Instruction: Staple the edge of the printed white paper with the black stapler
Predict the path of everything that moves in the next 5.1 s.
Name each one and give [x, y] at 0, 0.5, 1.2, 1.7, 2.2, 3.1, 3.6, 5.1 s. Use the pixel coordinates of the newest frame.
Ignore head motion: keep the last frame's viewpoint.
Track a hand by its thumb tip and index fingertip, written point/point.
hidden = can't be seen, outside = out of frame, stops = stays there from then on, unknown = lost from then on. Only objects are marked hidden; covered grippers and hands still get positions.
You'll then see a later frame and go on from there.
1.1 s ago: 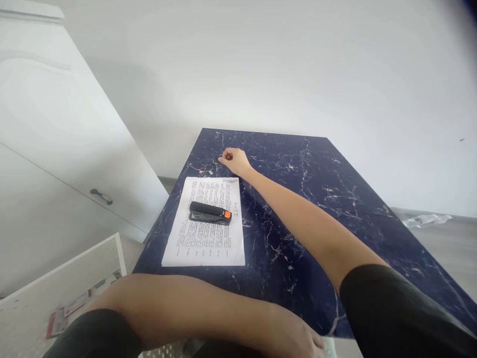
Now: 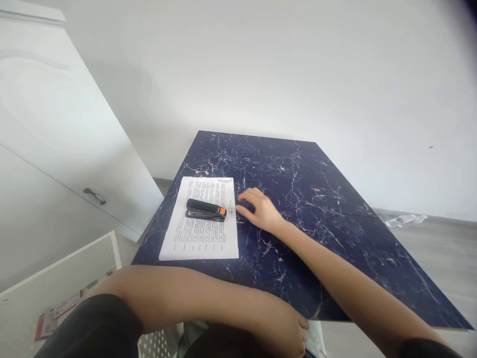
black stapler with orange button: [206, 210] [219, 210] [269, 208] [302, 189] [313, 204] [312, 205] [310, 203] [301, 205]
printed white paper: [202, 220] [219, 219] [268, 217] [269, 213] [258, 209] [263, 213] [264, 215] [261, 218]
left hand: [279, 357]/[274, 357] [274, 356]/[273, 357] [304, 340]/[304, 347] [295, 252]/[293, 230] [280, 233]/[283, 212] [297, 247]/[290, 218] [296, 233]/[299, 217] [296, 236]/[300, 217]
right hand: [238, 206]/[238, 203] [216, 215]/[213, 205] [265, 212]/[261, 200] [297, 192]/[299, 184] [311, 205]/[303, 197] [307, 209]/[299, 197] [305, 207]/[297, 198] [306, 198]/[296, 201]

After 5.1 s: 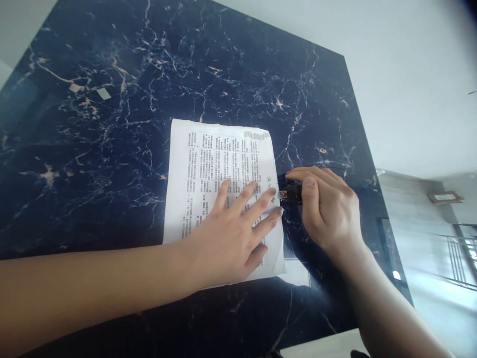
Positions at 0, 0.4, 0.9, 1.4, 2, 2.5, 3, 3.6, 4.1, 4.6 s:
black stapler with orange button: [294, 193] [291, 193] [290, 193] [289, 194] [281, 194] [295, 193] [303, 190] [309, 189] [312, 191] [270, 191]
printed white paper: [222, 199] [222, 199] [222, 199] [222, 197] [222, 200] [222, 202] [220, 203] [220, 194] [223, 187] [236, 200]
left hand: [271, 246]/[284, 211] [271, 246]/[285, 211] [271, 246]/[283, 210] [269, 246]/[283, 210] [269, 245]/[282, 211] [269, 245]/[283, 209] [269, 246]/[278, 210] [269, 235]/[276, 199] [272, 249]/[267, 215] [281, 286]/[285, 243]
right hand: [309, 181]/[285, 179] [304, 180]/[286, 181] [302, 181]/[284, 183] [301, 182]/[285, 184] [289, 185]/[280, 185] [313, 181]/[299, 193] [327, 175]/[315, 193] [315, 186]/[315, 193] [312, 200]/[307, 183] [273, 198]/[266, 174]

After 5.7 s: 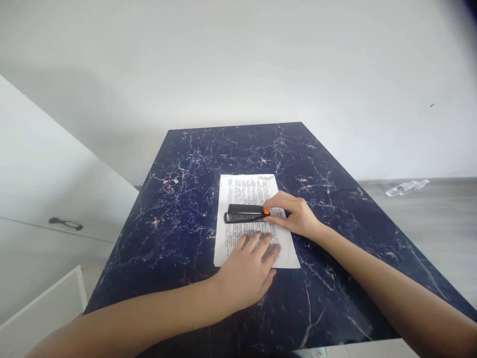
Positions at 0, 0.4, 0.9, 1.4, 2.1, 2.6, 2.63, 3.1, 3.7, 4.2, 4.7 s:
black stapler with orange button: [247, 213] [246, 215] [246, 213] [246, 213] [251, 212] [253, 209] [254, 210] [251, 212] [256, 203] [241, 211] [245, 213]
left hand: [278, 272]/[281, 248] [200, 188]/[209, 188] [201, 191]/[219, 193] [200, 191]/[217, 193] [205, 190]/[226, 189] [213, 192]/[226, 190] [213, 192]/[226, 190] [215, 193]/[227, 191] [214, 210]/[219, 218] [237, 236]/[251, 234] [242, 236]/[247, 231]
right hand: [266, 219]/[264, 211] [266, 220]/[266, 217] [266, 220]/[267, 217] [251, 225]/[249, 213] [270, 221]/[253, 218] [266, 216]/[253, 225] [266, 217]/[253, 226] [262, 223]/[251, 230] [256, 212]/[259, 205] [257, 225]/[246, 215] [247, 232]/[239, 231]

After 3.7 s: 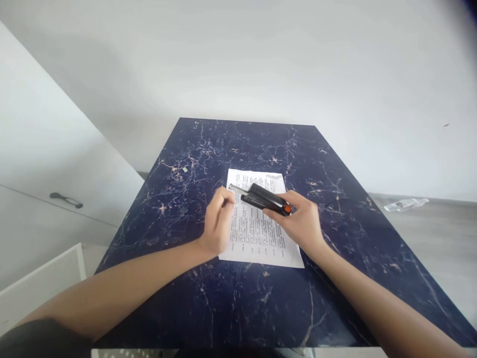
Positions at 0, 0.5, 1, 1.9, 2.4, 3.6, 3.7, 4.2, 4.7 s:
black stapler with orange button: [266, 200] [253, 205] [258, 208] [250, 203] stops
small strip of silver staples: [185, 170] [185, 170] [185, 170] hidden hidden hidden hidden [227, 199] [231, 201]
left hand: [230, 200]/[234, 209] [252, 229]/[268, 228] [258, 229]/[263, 225] [182, 174]/[188, 160] [182, 175]/[190, 176] [225, 193]/[230, 184] [227, 195]/[233, 184] [230, 201]/[233, 195] [231, 206]/[233, 202]
right hand: [268, 208]/[271, 202] [270, 221]/[263, 209] [261, 226]/[254, 224] [324, 181]/[317, 179] [322, 182]/[314, 175] [270, 204]/[261, 196] [272, 204]/[263, 195] [272, 204]/[263, 198] [272, 205]/[263, 202]

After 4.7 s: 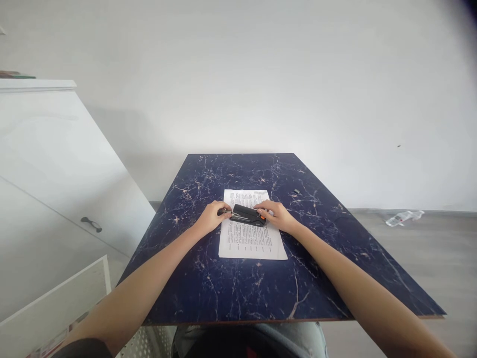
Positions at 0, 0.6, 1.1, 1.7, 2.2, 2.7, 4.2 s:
black stapler with orange button: [248, 215] [248, 214] [247, 214] [248, 215] [247, 214] [247, 214] [272, 219]
right hand: [259, 210]/[254, 209] [260, 210]/[254, 211] [260, 210]/[254, 212] [260, 210]/[255, 213] [259, 217]/[254, 211] [257, 225]/[252, 210] [274, 226]/[276, 222]

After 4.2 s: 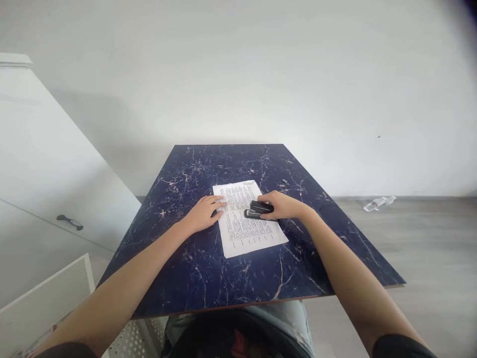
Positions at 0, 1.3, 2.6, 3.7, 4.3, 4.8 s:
black stapler with orange button: [259, 209] [250, 205] [302, 215] [302, 215] [245, 213] [185, 220]
printed white paper: [245, 218] [242, 224] [300, 228] [300, 228] [240, 227] [184, 238]
left hand: [223, 212]/[228, 205] [226, 215]/[233, 205] [222, 208]/[226, 203] [222, 209]/[226, 203] [274, 355]/[254, 348] [257, 351]/[247, 339]
right hand: [261, 215]/[263, 211] [254, 211]/[255, 207] [311, 185]/[318, 193] [307, 207]/[292, 199] [243, 214]/[231, 208] [179, 221]/[169, 212]

